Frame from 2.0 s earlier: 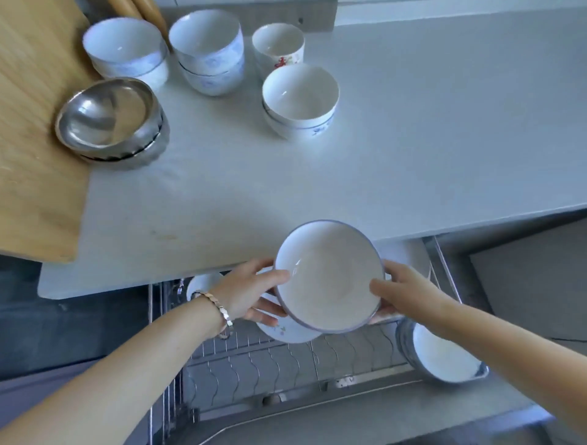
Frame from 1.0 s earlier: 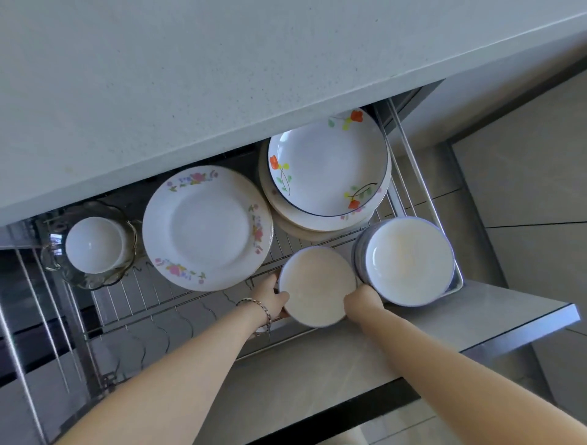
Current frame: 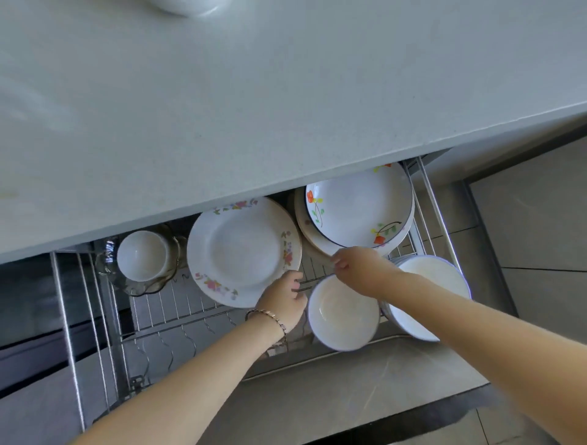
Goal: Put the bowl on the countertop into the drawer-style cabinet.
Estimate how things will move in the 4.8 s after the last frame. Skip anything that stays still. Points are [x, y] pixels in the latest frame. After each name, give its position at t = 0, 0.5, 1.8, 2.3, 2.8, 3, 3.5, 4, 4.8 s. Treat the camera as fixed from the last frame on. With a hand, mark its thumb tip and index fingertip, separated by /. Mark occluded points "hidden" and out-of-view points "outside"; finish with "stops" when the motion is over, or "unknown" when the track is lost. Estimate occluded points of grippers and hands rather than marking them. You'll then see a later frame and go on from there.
white bowl stack with blue flowers: [191, 6] [191, 6] [347, 312] [341, 316] [346, 317] stops
left hand: [303, 289]/[301, 271] [70, 93]/[99, 93] [307, 317]/[309, 300] [306, 319]/[310, 302] [313, 313]/[313, 278] [311, 310]/[315, 277] [275, 280]/[290, 270] outside/[14, 30] [23, 55]/[40, 47]
right hand: [341, 264]/[333, 265] outside/[207, 2] [391, 319]/[379, 297] [388, 320]/[380, 292] [369, 274]/[354, 270] [370, 276]/[356, 271] [335, 255]/[326, 249] outside outside

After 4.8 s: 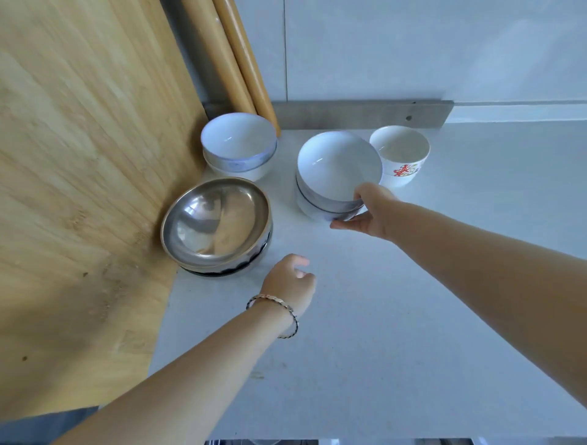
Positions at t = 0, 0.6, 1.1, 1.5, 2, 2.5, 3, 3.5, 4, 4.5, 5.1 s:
pale blue patterned bowl stack: [338, 174] [437, 363] [451, 407] outside outside outside outside stops
stainless steel bowl stack: [217, 227] [217, 227] [217, 227] [217, 227] [217, 227] [217, 227] [217, 227] [217, 227] [217, 227] [217, 227] [234, 224]
left hand: [307, 273]/[308, 261] [407, 408]/[401, 366] outside/[411, 406] outside outside outside outside outside outside [239, 380]/[226, 355] [203, 263]/[198, 258]
right hand: [355, 204]/[350, 191] [501, 415]/[468, 377] [517, 413]/[486, 396] outside outside outside outside outside outside [337, 384]/[332, 360] [262, 250]/[261, 233]

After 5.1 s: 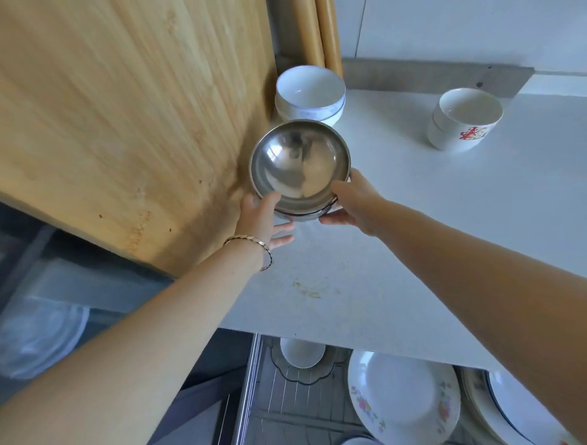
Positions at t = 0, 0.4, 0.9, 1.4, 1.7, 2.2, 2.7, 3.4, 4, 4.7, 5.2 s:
stainless steel bowl stack: [300, 169] [380, 329] outside outside outside outside outside stops
small cream bowl stack with red motif: [465, 119] [465, 119] [465, 119] [465, 119] [465, 119] [465, 119] [465, 119] [465, 119] [462, 120] [550, 378] outside
left hand: [280, 192]/[272, 192] [322, 353]/[322, 306] outside outside outside outside outside [407, 224]/[423, 236] [375, 172]/[391, 175] [509, 385]/[508, 343] outside
right hand: [330, 189]/[328, 176] [422, 365]/[402, 315] [336, 438]/[328, 401] [311, 424]/[306, 405] outside/[318, 424] [313, 443]/[323, 432] [348, 437]/[341, 418] [484, 228]/[472, 221] [466, 129]/[468, 130] outside/[559, 367] outside

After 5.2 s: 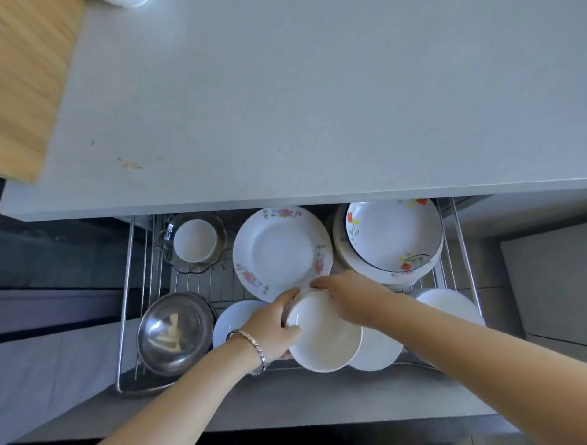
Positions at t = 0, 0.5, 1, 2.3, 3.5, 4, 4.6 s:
pale blue patterned bowl stack: [235, 323] [250, 336] [248, 338] [241, 336] stops
small cream bowl stack with red motif: [324, 330] [298, 329] [297, 334] [298, 341] [294, 340] [307, 334] [307, 334]
left hand: [299, 320]/[303, 284] [235, 315]/[242, 298] [238, 305]/[250, 297] [225, 303]/[243, 295] [223, 304]/[233, 299] [231, 303]/[236, 296] [228, 310]/[245, 304]
right hand: [331, 292]/[305, 283] [310, 302]/[297, 300] [308, 308]/[298, 306] [311, 320]/[305, 316] [294, 318]/[292, 310] [272, 329]/[273, 317] [276, 330]/[273, 324]

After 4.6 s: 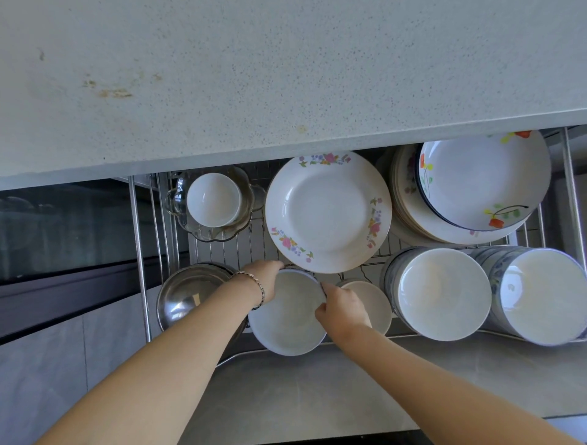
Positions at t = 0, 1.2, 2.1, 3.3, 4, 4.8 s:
white bowl stack with lavender band: hidden hidden hidden outside outside [484, 309]
left hand: [267, 283]/[283, 272] [266, 284]/[275, 271] [228, 196]/[246, 188] outside [394, 217]/[432, 153] [426, 305]/[411, 287]
right hand: [330, 305]/[322, 296] [345, 310]/[338, 294] [361, 234]/[341, 217] outside outside/[571, 180] [506, 317]/[494, 271]

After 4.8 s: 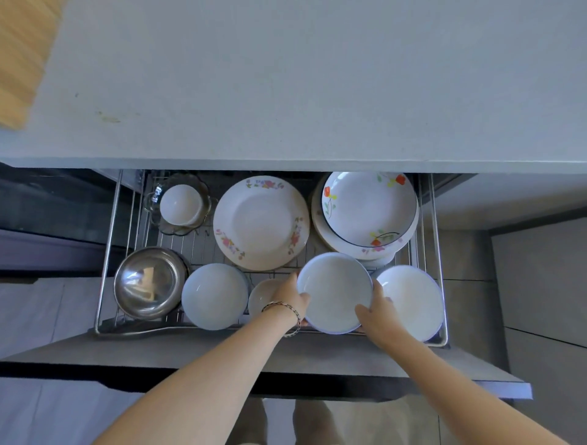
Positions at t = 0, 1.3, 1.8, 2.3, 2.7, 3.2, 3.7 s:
white bowl stack with lavender band: [335, 293] [327, 303] [327, 303] [327, 303] [327, 303] hidden hidden
pull-out drawer with wire dish rack: [275, 271] [275, 271] [272, 269] [276, 233] [277, 215] [261, 198] [289, 200]
left hand: [303, 290]/[302, 280] [242, 372]/[250, 415] unknown
right hand: [363, 308]/[368, 277] [345, 381]/[346, 419] [347, 380]/[347, 400] [345, 303]/[340, 317] [342, 235]/[340, 243] [343, 197]/[350, 185] [343, 197]/[356, 177]

